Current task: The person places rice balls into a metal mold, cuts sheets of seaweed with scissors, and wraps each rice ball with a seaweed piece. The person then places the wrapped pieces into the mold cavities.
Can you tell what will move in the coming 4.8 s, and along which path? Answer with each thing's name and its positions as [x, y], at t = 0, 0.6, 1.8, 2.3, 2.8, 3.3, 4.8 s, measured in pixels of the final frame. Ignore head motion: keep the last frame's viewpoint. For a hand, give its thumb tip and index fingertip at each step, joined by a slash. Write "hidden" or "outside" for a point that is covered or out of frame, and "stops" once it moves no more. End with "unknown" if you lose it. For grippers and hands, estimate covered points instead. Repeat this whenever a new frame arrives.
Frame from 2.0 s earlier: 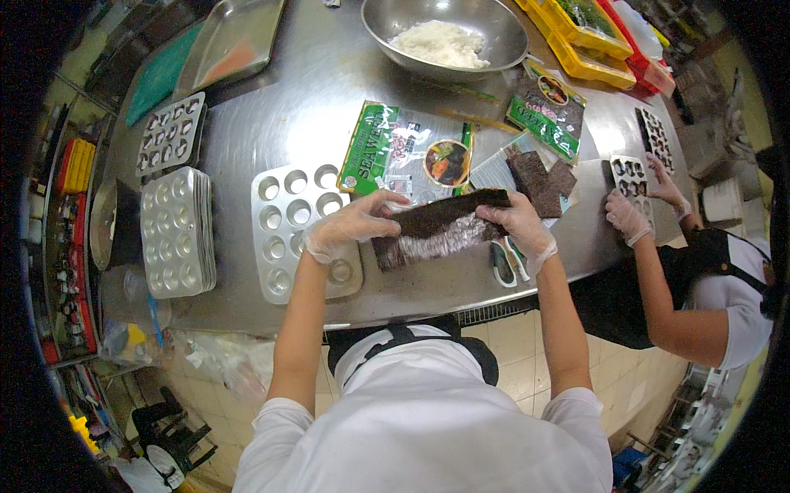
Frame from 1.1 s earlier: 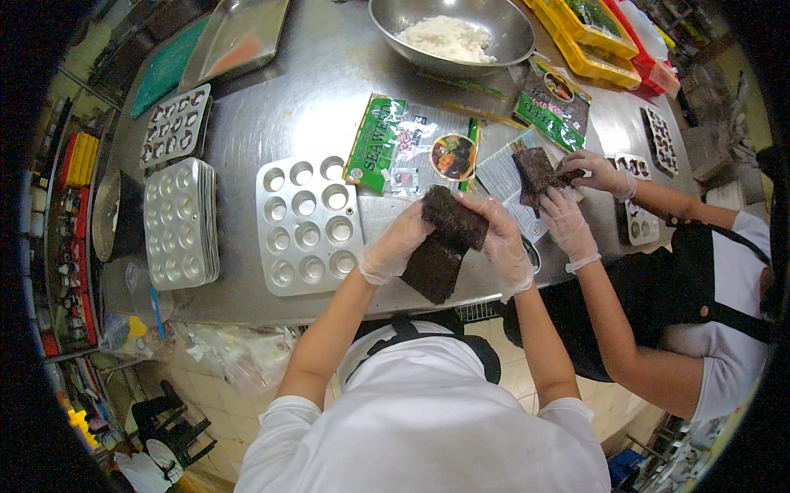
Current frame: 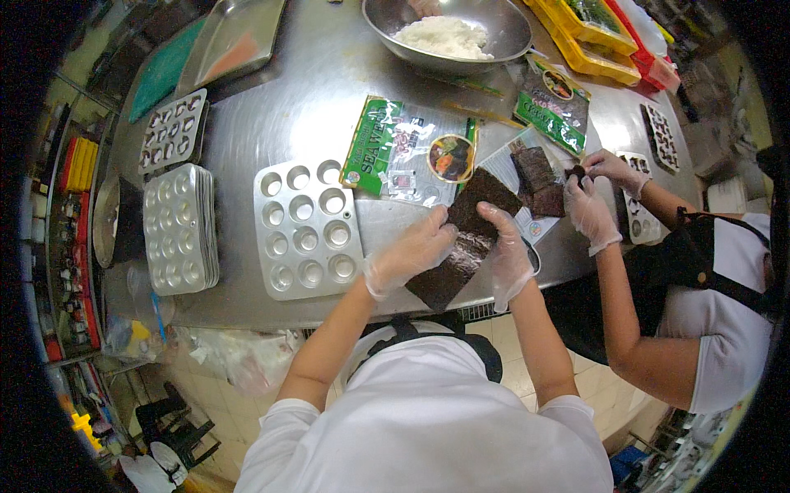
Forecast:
stack of dark seaweed sheets: [464, 239] [454, 244] [438, 224] [424, 244] [417, 247] [433, 226] [421, 232]
scissors with gray and white handles: [532, 256] [532, 256] [532, 256] [532, 256] [532, 256] [532, 256] [503, 260]
left hand: [449, 240]/[445, 233] [444, 236]/[443, 222] [427, 217]/[429, 196] [401, 214]/[404, 202] [385, 218]/[393, 215] [424, 207]/[430, 197] [413, 209]/[430, 196]
right hand: [478, 214]/[466, 201] [477, 222]/[476, 216] [444, 209]/[435, 197] [438, 212]/[427, 203] [426, 220]/[412, 208] [438, 204]/[433, 195] [535, 285]/[523, 310]

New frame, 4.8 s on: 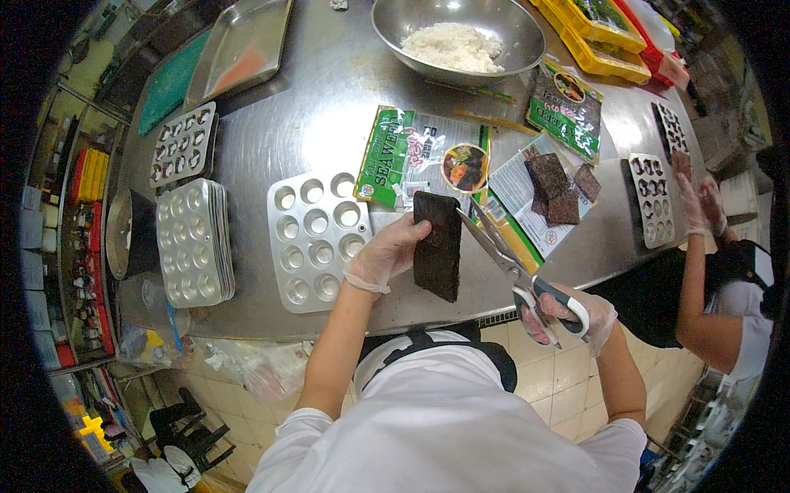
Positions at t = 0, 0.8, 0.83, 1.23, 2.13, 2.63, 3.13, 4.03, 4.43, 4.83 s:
stack of dark seaweed sheets: [437, 245] [437, 251] [438, 251] [436, 248] [435, 256] [445, 255] [449, 256] [444, 244] [457, 264] [434, 225]
scissors with gray and white handles: [518, 274] [524, 277] [524, 277] [521, 275] [499, 295] [497, 293] [495, 292] [496, 256] [497, 242] [508, 226]
left hand: [429, 223]/[445, 208] [430, 230]/[447, 218] [430, 230]/[447, 218] [428, 227]/[445, 215] [436, 248]/[448, 228] [447, 248]/[455, 230] [451, 249]/[458, 229] [452, 236]/[461, 210] [469, 258]/[482, 239] [434, 213]/[433, 187]
right hand: [551, 300]/[538, 322] [550, 301]/[538, 324] [550, 303]/[538, 325] [547, 296]/[538, 323] [521, 316]/[516, 347] [509, 321]/[510, 341] [509, 318]/[509, 338] [457, 269]/[453, 267] [482, 269]/[477, 260] [521, 253]/[531, 224]

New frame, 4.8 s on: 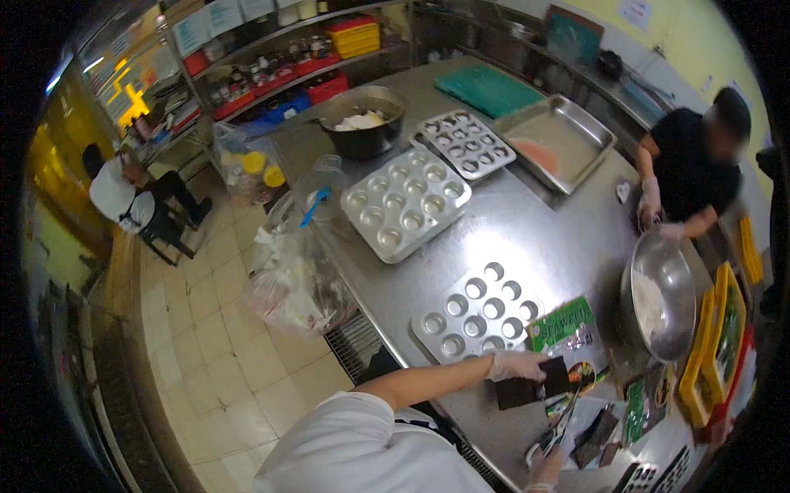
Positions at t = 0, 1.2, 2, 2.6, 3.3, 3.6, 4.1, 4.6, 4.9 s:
stack of dark seaweed sheets: [531, 385] [531, 402] [548, 400] [551, 402] [548, 386] [549, 388] [550, 389] [544, 403] [545, 402]
scissors with gray and white handles: [558, 429] [538, 444] [538, 444] [538, 444] [553, 428] [554, 439] [556, 457] [552, 453] [544, 453]
cut stack of seaweed pieces: hidden [572, 406] [580, 421] stops
left hand: [542, 380]/[555, 365] [529, 396]/[542, 387] [543, 392]/[553, 383] [544, 377]/[559, 375] [541, 379]/[549, 378] [540, 379]/[553, 379] [547, 380]/[556, 380] [542, 394]/[549, 389] [543, 393]/[551, 389]
right hand: [544, 450]/[564, 441] [578, 409]/[581, 408] [552, 406]/[557, 395] [557, 407]/[558, 398] [539, 446]/[553, 447] [539, 453]/[539, 452] [545, 487]/[514, 487] [543, 481]/[510, 484] [523, 476]/[500, 491]

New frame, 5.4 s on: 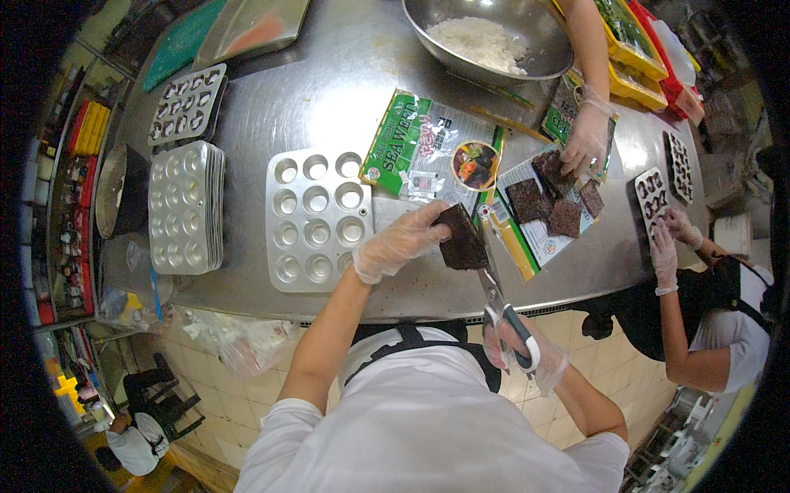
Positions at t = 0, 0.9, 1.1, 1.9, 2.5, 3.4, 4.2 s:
stack of dark seaweed sheets: [462, 238] [467, 262] [467, 263] [508, 221] [523, 199] stops
scissors with gray and white handles: [495, 296] [492, 300] [491, 304] [541, 281] [576, 281] stops
left hand: [452, 234]/[461, 219] [460, 254]/[463, 242] [462, 258]/[463, 243] [501, 217]/[505, 203] [429, 177]/[420, 157] [443, 185]/[447, 174] [510, 195]/[506, 186]
right hand: [499, 322]/[497, 347] [491, 326]/[486, 344] [486, 326]/[483, 344] [528, 300]/[525, 305] [567, 234]/[572, 229] [530, 201]/[538, 193] [573, 196]/[573, 198]

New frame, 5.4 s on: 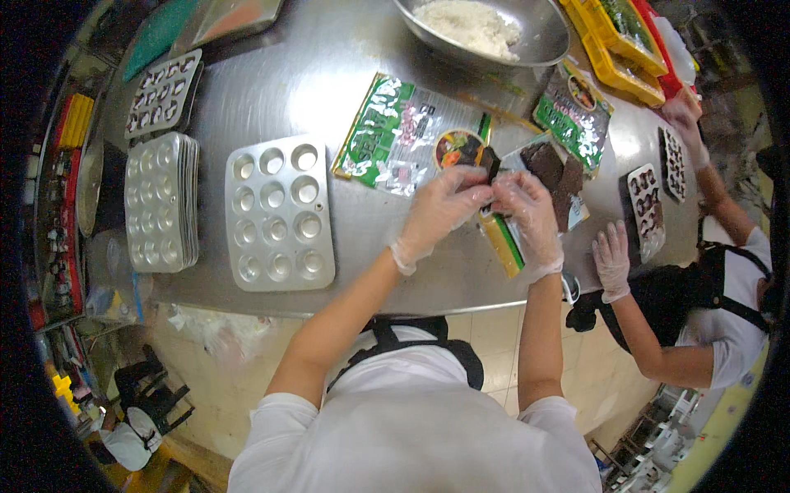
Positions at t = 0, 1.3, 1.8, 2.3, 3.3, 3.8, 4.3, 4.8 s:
twelve-cup metal mold tray: [279, 214] [279, 214] [279, 214] [280, 214] [296, 210] stops
small bunch of seaweed squares: [489, 173] [489, 168] [451, 161] stops
single dark seaweed square: hidden hidden [434, 222] [324, 265] [337, 266] [337, 268] [338, 264] [332, 260]
small white rice ball: hidden hidden hidden hidden hidden hidden [493, 24] [343, 255]
left hand: [487, 192]/[481, 178] [486, 190]/[481, 178] [382, 166]/[372, 143] [303, 243]/[298, 219] [321, 268]/[312, 242] [322, 272]/[311, 246] [323, 267]/[314, 241] [328, 258]/[321, 235]
right hand: [499, 186]/[495, 185] [502, 181]/[499, 181] [448, 224]/[450, 222] [345, 257]/[352, 261] [467, 27]/[471, 20] [460, 26]/[468, 19] outside/[481, 2] [342, 266]/[342, 244]

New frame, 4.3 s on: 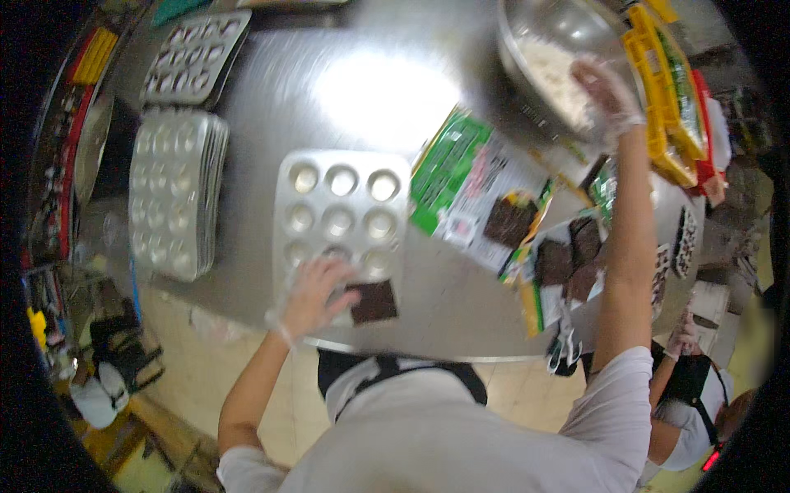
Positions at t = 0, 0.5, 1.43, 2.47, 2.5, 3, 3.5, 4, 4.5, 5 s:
small white rice ball: [585, 89] [385, 301] hidden hidden hidden hidden hidden hidden hidden hidden
left hand: [355, 300]/[350, 271] [363, 294]/[360, 269] [377, 288]/[385, 273] [392, 292]/[404, 286] [393, 291]/[406, 285] [400, 287]/[401, 285] [403, 288]/[407, 282] [374, 282]/[379, 269] [382, 286]/[380, 275] [379, 285]/[383, 274]
right hand: [590, 63]/[580, 60] [384, 312]/[386, 289] [382, 303]/[381, 294] [376, 341]/[378, 315] [376, 342]/[379, 315] [372, 331]/[376, 307] [371, 320]/[378, 299] [379, 323]/[386, 296] [378, 335]/[384, 310] [375, 334]/[379, 311]

